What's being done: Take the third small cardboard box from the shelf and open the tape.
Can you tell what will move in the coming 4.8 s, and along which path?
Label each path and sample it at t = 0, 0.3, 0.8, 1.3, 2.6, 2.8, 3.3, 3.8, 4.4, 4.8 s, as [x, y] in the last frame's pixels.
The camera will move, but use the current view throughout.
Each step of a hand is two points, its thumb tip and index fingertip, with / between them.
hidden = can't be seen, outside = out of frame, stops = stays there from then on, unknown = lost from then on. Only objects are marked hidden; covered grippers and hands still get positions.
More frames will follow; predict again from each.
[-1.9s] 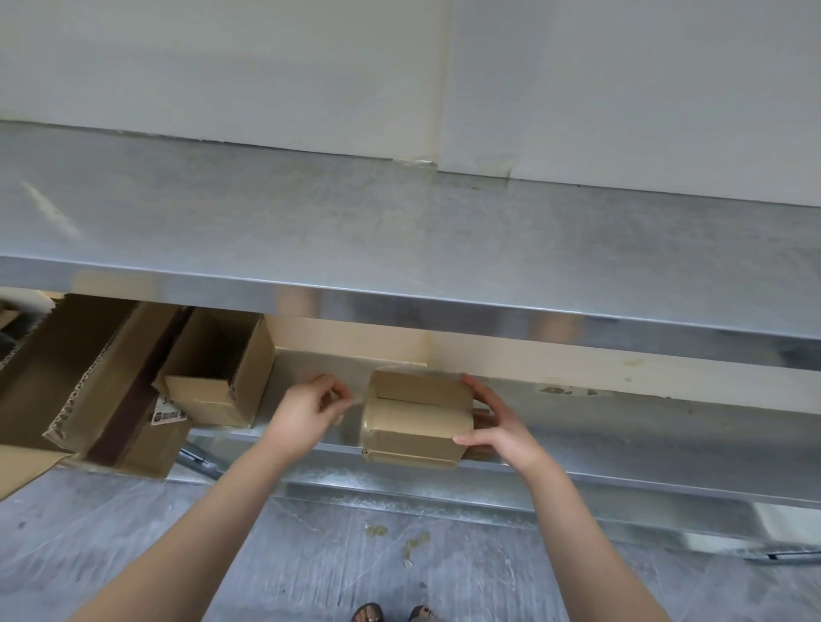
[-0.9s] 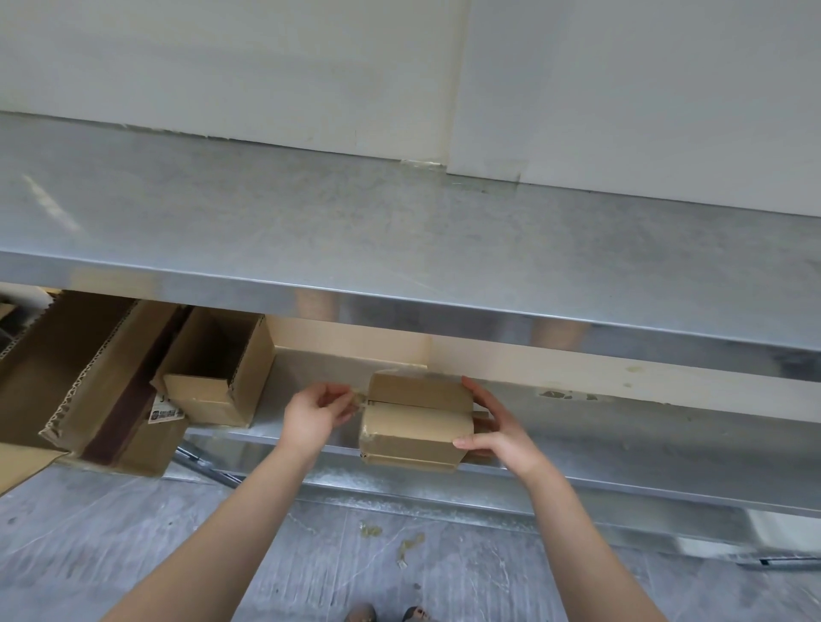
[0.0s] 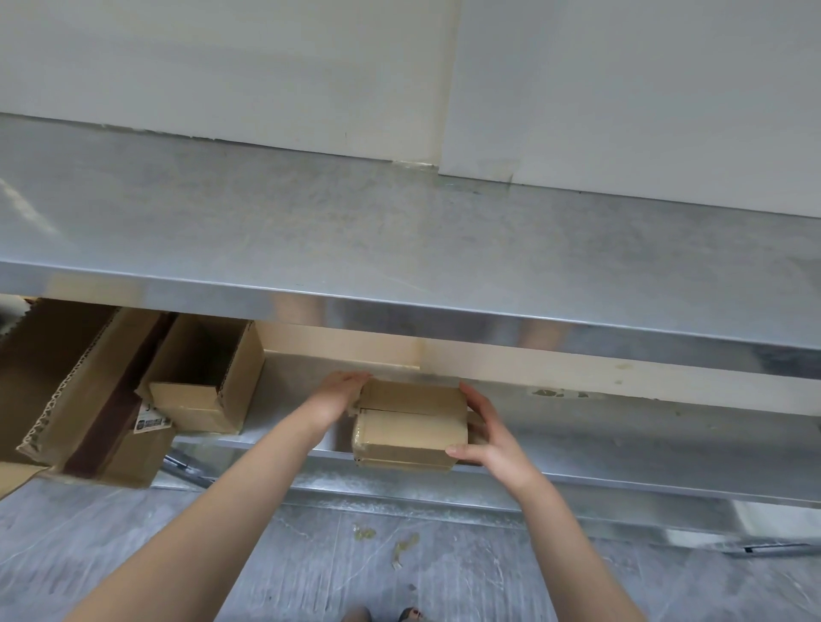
strip of packing tape: [355, 407] [356, 404] [350, 402] [355, 402] [348, 415] [343, 423] [351, 422] [351, 409] [353, 419] [348, 438]
left hand: [365, 370]/[376, 375] [375, 390]/[377, 379] [345, 387]/[348, 386] [353, 393]/[344, 398] [336, 417]/[336, 422] [336, 426]/[337, 439] [351, 414]/[345, 408] [348, 405]/[353, 392] [351, 412]/[349, 407] [340, 437]/[341, 437]

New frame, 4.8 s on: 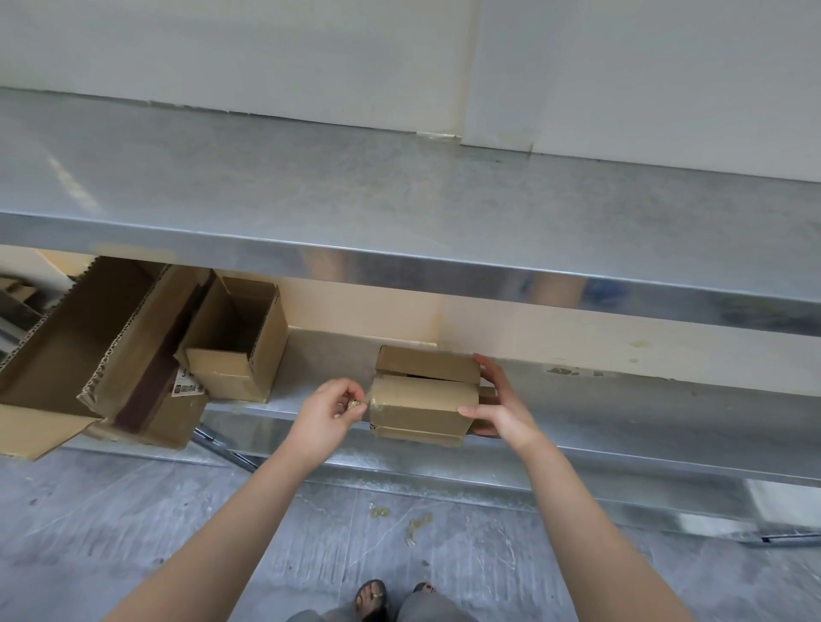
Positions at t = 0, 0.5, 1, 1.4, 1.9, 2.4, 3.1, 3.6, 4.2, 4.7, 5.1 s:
strip of packing tape: [369, 405] [371, 395] [362, 419] [374, 418] [382, 413] [377, 418] [385, 431] [374, 433] [382, 421] [361, 441] [324, 506]
left hand: [362, 404]/[363, 404] [364, 394]/[366, 386] [358, 419]/[357, 418] [377, 419]/[360, 402] [380, 416]/[360, 417] [380, 422]/[377, 402] [376, 422]/[382, 414] [380, 417]/[381, 419] [381, 413]/[387, 402] [387, 395]/[388, 389] [390, 389]/[378, 351]

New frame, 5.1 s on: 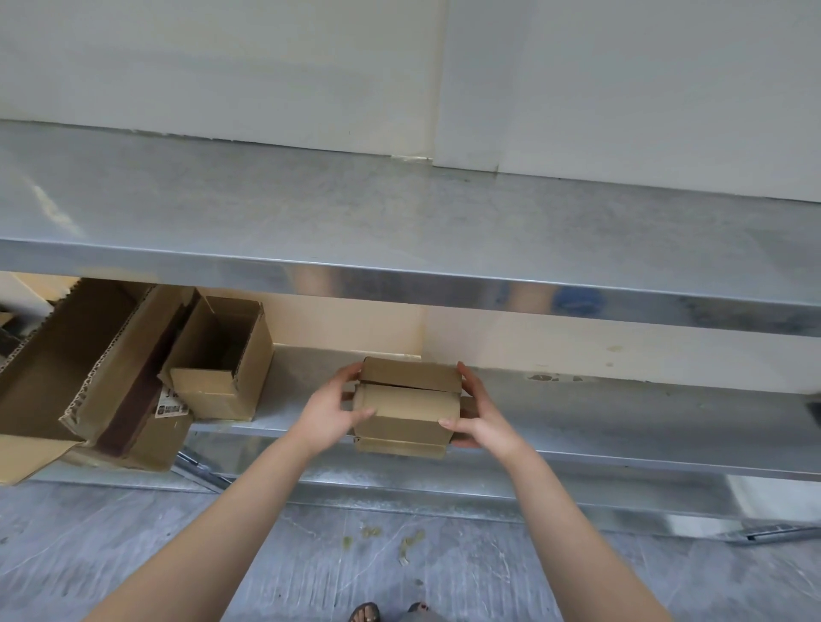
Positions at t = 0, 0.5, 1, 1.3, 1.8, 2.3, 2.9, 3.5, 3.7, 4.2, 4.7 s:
small plain cardboard box: [408, 407] [408, 406] [410, 410] [410, 395] [413, 391] [418, 397] [417, 398] [418, 397] [415, 397] [412, 394] [423, 418]
left hand: [375, 401]/[363, 364] [360, 397]/[359, 378] [368, 418]/[370, 367] [371, 421]/[374, 344] [376, 408]/[383, 358] [391, 394]/[394, 371] [363, 423]/[350, 370] [365, 431]/[344, 389] [380, 428]/[354, 424] [380, 406]/[352, 365] [387, 427]/[376, 399]
right hand: [438, 420]/[457, 362] [454, 400]/[459, 379] [450, 424]/[452, 384] [448, 423]/[447, 355] [449, 413]/[444, 364] [443, 407]/[441, 386] [472, 423]/[483, 380] [475, 435]/[495, 391] [448, 429]/[469, 394] [449, 423]/[475, 383] [459, 421]/[493, 385]

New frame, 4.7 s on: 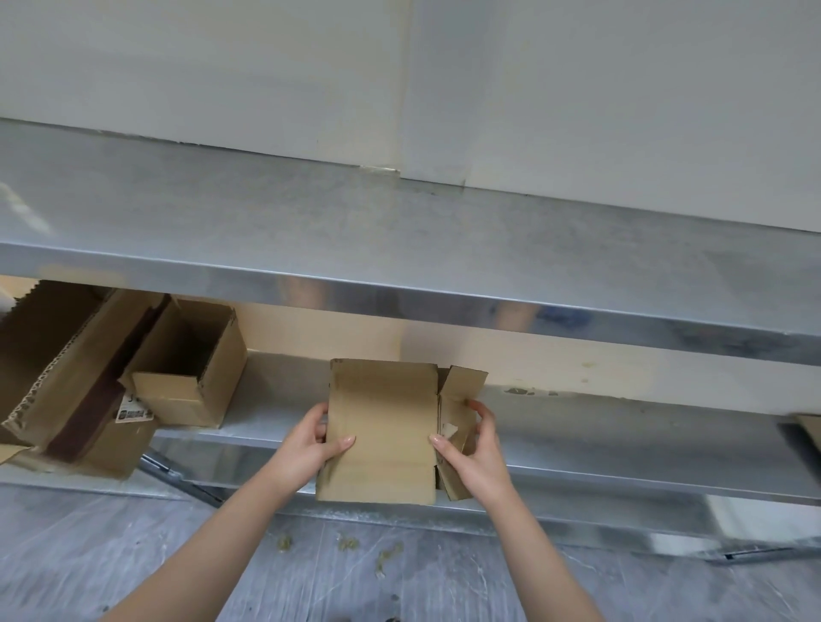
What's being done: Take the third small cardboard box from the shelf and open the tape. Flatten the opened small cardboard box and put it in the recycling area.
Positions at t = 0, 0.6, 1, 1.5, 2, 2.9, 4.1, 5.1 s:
small plain cardboard box: [391, 430] [400, 414] [404, 412] [402, 423] [401, 427] [393, 434] [396, 423] [475, 458]
left hand: [354, 438]/[345, 410] [361, 437]/[361, 398] [363, 452]/[351, 393] [379, 428]/[345, 380] [365, 430]/[344, 382] [349, 434]/[352, 403] [380, 448]/[384, 428] [413, 472]/[429, 417]
right hand: [427, 434]/[464, 398] [442, 430]/[451, 405] [464, 416]/[462, 398] [432, 450]/[453, 408] [431, 451]/[454, 409] [448, 445]/[456, 409] [418, 449]/[405, 424] [512, 493]/[529, 445]

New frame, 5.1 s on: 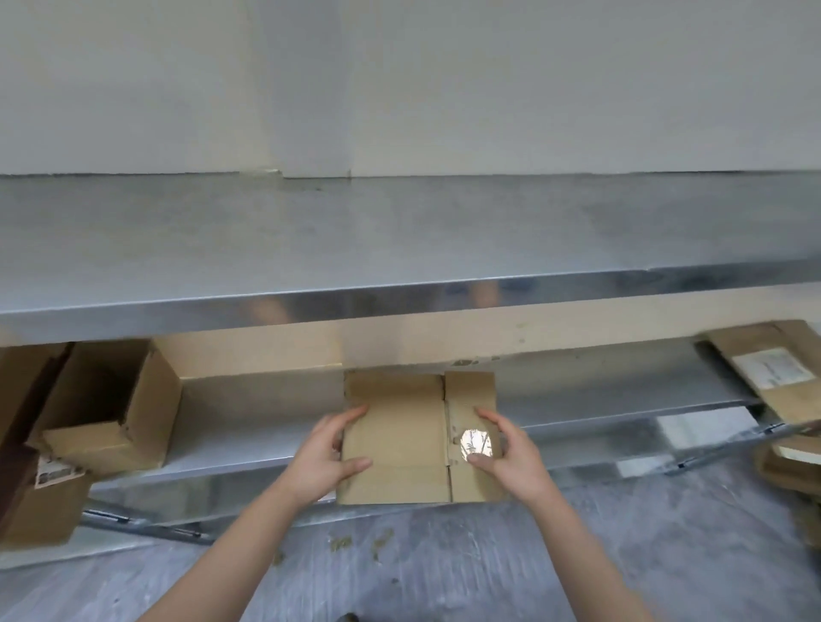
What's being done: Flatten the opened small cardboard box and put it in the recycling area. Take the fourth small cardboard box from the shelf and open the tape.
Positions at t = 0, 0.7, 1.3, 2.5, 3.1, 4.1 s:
small plain cardboard box: [418, 437] [664, 422] [736, 393] [714, 379] [721, 347] [721, 347]
left hand: [369, 463]/[374, 408] [722, 455]/[696, 404] [802, 395]/[772, 354] [781, 380]/[753, 350] [511, 523]/[451, 472] [102, 499]/[59, 467]
right hand: [466, 460]/[475, 413] [816, 464]/[806, 408] outside outside [569, 465]/[541, 422] [172, 466]/[181, 420]

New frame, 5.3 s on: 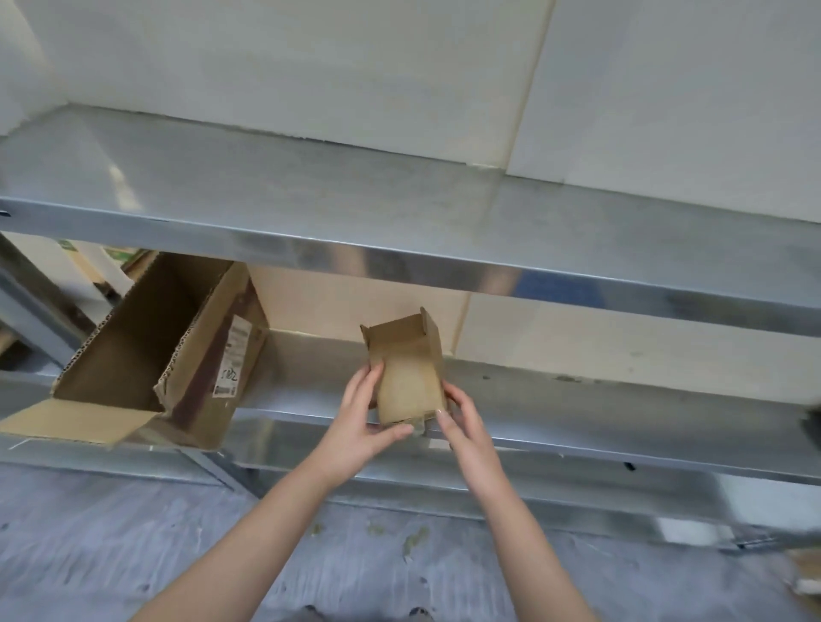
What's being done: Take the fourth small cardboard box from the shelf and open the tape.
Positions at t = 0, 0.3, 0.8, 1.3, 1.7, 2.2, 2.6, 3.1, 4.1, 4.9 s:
small cardboard box with label: [407, 369] [455, 377] [453, 378] [467, 396] [466, 419] [451, 412] [454, 404] stops
left hand: [414, 425]/[383, 359] [465, 440]/[423, 367] [444, 403]/[418, 361] [437, 398]/[392, 360] [436, 414]/[419, 388] [427, 397]/[417, 368] [425, 392]/[408, 375] [426, 403]/[403, 380] [406, 404]/[394, 392] [417, 405]/[404, 409]
right hand: [430, 409]/[438, 382] [483, 437]/[479, 382] [477, 425]/[488, 384] [491, 405]/[516, 368] [495, 420]/[509, 384] [478, 405]/[495, 380] [470, 420]/[492, 374] [473, 413]/[493, 367] [463, 404]/[484, 367] [462, 411]/[482, 369]

